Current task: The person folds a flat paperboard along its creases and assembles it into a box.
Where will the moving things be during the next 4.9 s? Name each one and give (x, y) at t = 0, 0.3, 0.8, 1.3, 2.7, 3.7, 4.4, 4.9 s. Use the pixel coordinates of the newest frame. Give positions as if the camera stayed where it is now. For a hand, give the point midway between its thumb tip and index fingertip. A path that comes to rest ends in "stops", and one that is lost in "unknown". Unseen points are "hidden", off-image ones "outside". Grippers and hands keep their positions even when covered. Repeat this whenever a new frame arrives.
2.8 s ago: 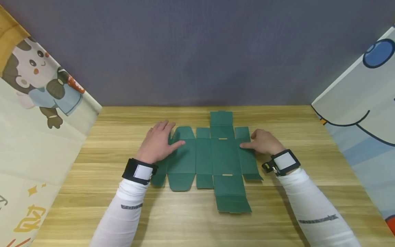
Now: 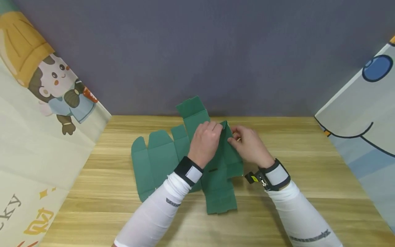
green paperboard box: (196, 156) (198, 159) (200, 154) (199, 154) (202, 167) (213, 171) stops
left hand: (220, 129) (219, 125) (182, 121) (183, 133) (188, 144) (195, 148) (171, 137) (177, 145)
right hand: (230, 135) (230, 135) (235, 135) (236, 134) (227, 136) (213, 141) (214, 145) (213, 145)

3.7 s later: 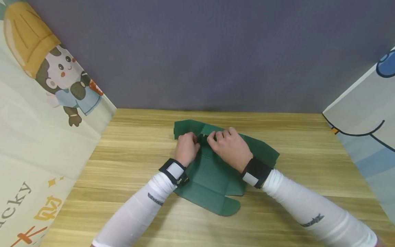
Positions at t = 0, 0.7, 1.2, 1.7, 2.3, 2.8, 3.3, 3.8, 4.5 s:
left hand: (199, 143) (175, 132) (181, 139) (194, 147) (201, 154) (207, 149) (207, 139) stops

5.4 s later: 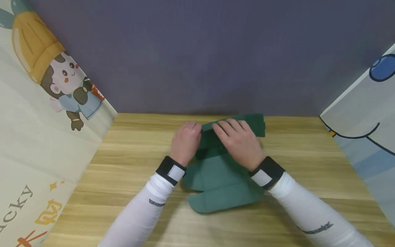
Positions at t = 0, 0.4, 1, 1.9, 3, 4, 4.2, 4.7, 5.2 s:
green paperboard box: (219, 159) (218, 139) (222, 137) (224, 135) (222, 136) (225, 139) (223, 139) (225, 142) (228, 137)
left hand: (200, 131) (185, 126) (188, 127) (198, 128) (200, 128) (203, 129) (202, 127) (204, 129) (201, 131)
right hand: (219, 129) (249, 128) (254, 131) (245, 113) (225, 122) (212, 110) (213, 116) (212, 118) (227, 93)

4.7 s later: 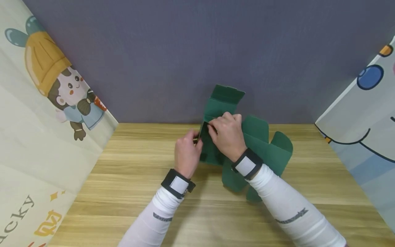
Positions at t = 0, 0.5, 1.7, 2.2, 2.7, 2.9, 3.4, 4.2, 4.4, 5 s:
green paperboard box: (222, 148) (225, 143) (222, 146) (224, 147) (226, 147) (226, 147) (226, 147) (229, 147) (229, 147) (232, 134)
left hand: (202, 136) (199, 138) (194, 135) (196, 135) (201, 137) (202, 138) (202, 139) (208, 122) (207, 124) (200, 122)
right hand: (210, 125) (223, 101) (215, 129) (216, 134) (221, 123) (223, 119) (222, 118) (219, 121) stops

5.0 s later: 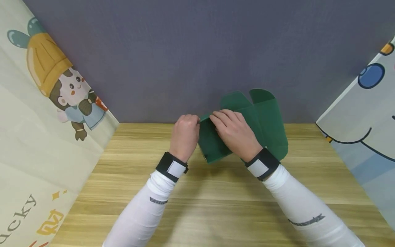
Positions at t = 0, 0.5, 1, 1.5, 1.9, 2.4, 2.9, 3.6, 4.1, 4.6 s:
green paperboard box: (231, 134) (221, 115) (215, 122) (216, 132) (217, 137) (215, 143) stops
left hand: (200, 122) (184, 122) (189, 136) (196, 151) (193, 149) (184, 129) (187, 129) stops
right hand: (216, 121) (231, 141) (229, 137) (237, 145) (239, 152) (236, 158) (235, 160) stops

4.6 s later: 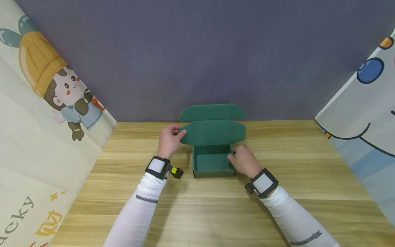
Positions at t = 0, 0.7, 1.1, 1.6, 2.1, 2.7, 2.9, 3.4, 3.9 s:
green paperboard box: (213, 144) (213, 144) (213, 144) (213, 143) (212, 143) (212, 147) (205, 166) (207, 158) (208, 156)
left hand: (185, 130) (185, 129) (188, 143) (196, 153) (196, 153) (195, 152) (188, 162) stops
right hand: (233, 159) (233, 159) (234, 158) (233, 156) (221, 106) (220, 121) (215, 147) (219, 125) (236, 123)

